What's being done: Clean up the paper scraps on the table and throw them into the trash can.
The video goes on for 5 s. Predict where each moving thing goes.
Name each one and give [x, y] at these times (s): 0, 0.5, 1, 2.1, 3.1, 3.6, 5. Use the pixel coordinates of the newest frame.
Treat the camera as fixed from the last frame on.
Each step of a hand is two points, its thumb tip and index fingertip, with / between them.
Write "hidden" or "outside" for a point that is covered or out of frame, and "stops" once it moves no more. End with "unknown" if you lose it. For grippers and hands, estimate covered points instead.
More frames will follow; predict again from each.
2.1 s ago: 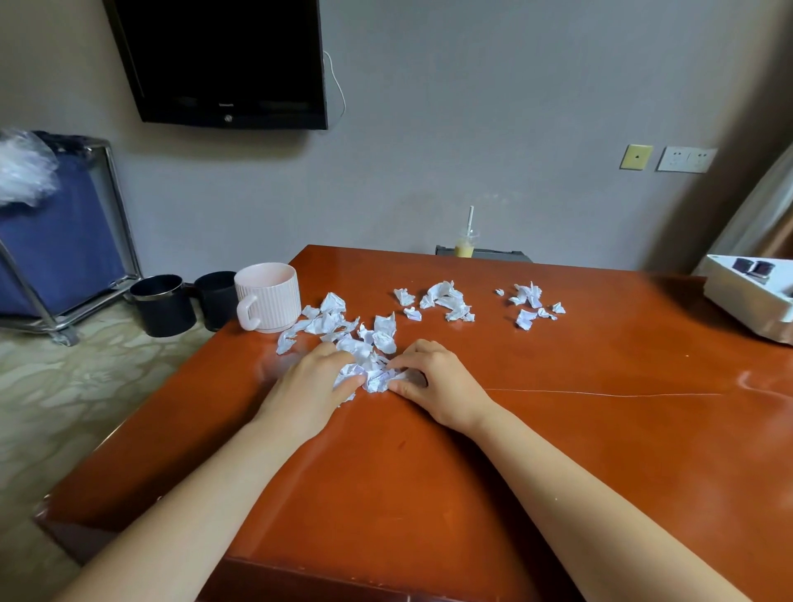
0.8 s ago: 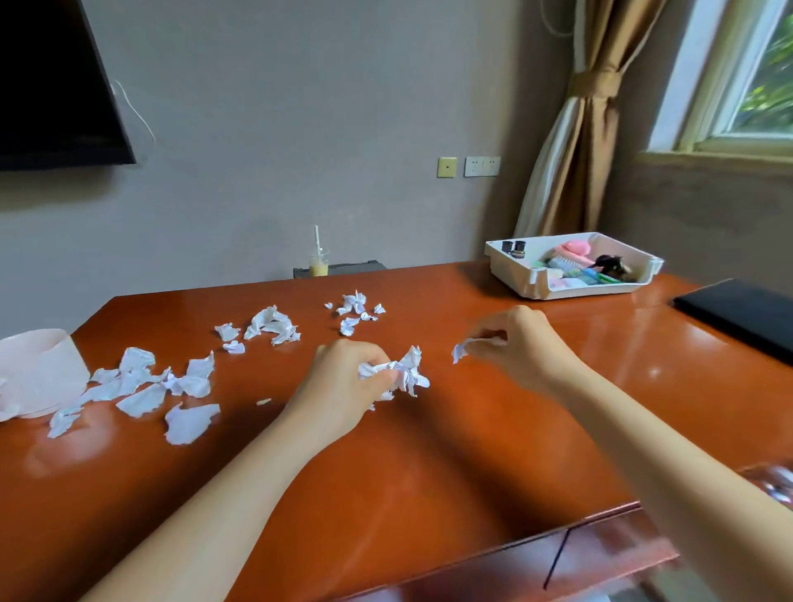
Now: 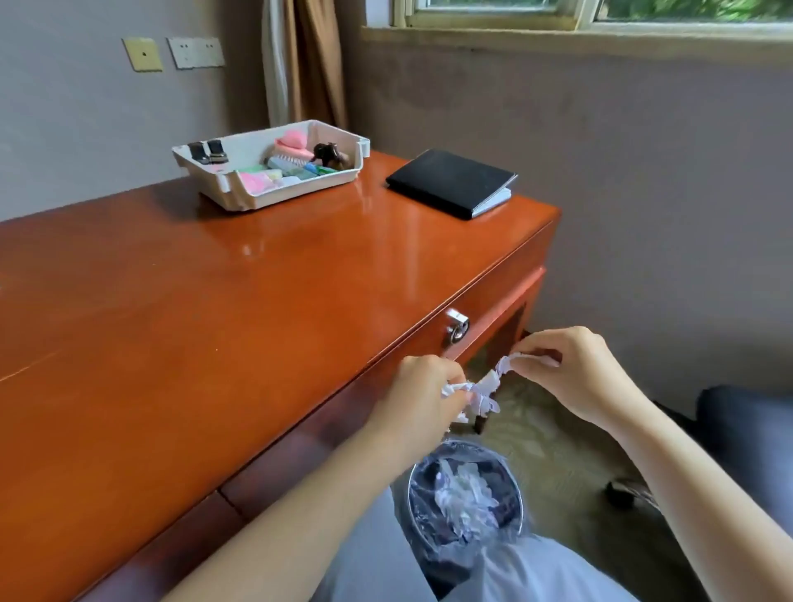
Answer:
first bunch of white paper scraps: [481, 391] [487, 446] [478, 468] hidden hidden hidden hidden
left hand: [473, 386]/[461, 405] [474, 442]/[464, 448] [472, 463]/[465, 462] [462, 359]/[453, 346] outside outside outside
right hand: [512, 360]/[507, 366] [514, 450]/[526, 459] [490, 479]/[492, 480] [471, 338]/[453, 317] outside outside outside

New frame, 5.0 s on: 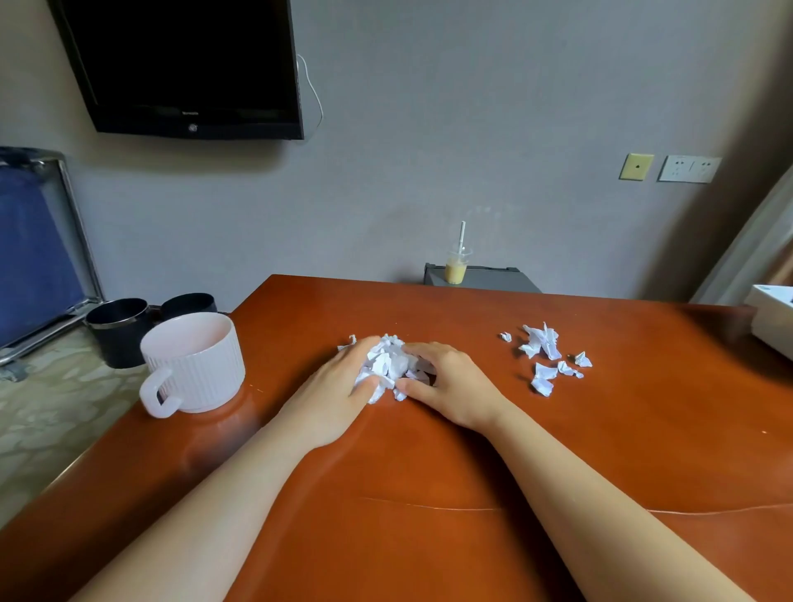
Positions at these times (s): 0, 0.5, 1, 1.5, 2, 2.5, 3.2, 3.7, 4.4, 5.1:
second bunch of white paper scraps: [389, 365] [383, 365] [383, 364] [383, 368] [468, 378] outside hidden outside outside hidden
left hand: [377, 371]/[380, 329] [380, 369]/[371, 334] [379, 367]/[387, 347] [362, 358]/[376, 350] [445, 350]/[462, 347] outside unknown
right hand: [396, 378]/[397, 343] [384, 380]/[384, 345] [387, 374]/[378, 357] [408, 362]/[401, 365] [501, 346]/[508, 359] outside unknown

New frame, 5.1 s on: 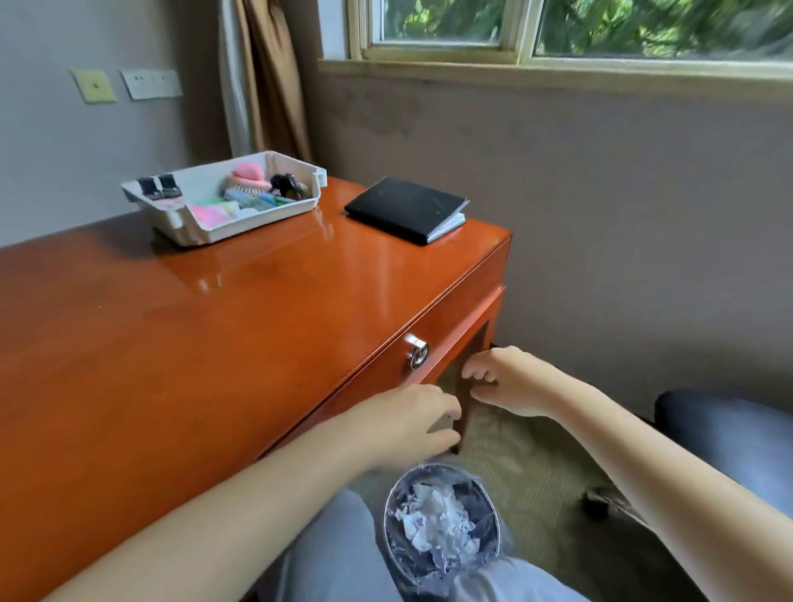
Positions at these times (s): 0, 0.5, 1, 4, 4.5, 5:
left hand: [462, 429]/[465, 410] [198, 401]/[203, 380] outside outside unknown
right hand: [468, 387]/[461, 377] [254, 358]/[242, 330] outside outside outside outside

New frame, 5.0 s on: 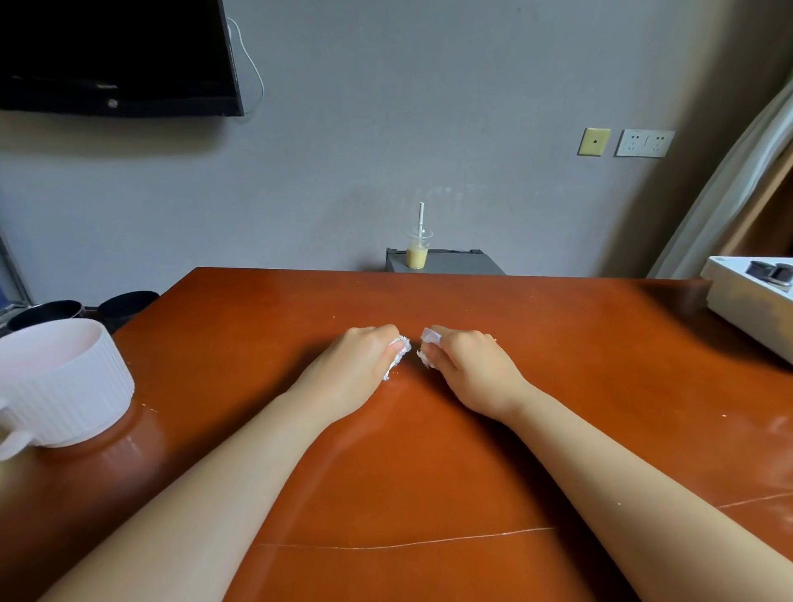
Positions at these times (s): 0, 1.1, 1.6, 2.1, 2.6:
third bunch of white paper scraps: [411, 351] [689, 346] hidden hidden hidden
left hand: [398, 332]/[390, 343] [624, 369]/[608, 423] outside unknown
right hand: [424, 340]/[433, 361] [677, 323]/[662, 353] outside unknown

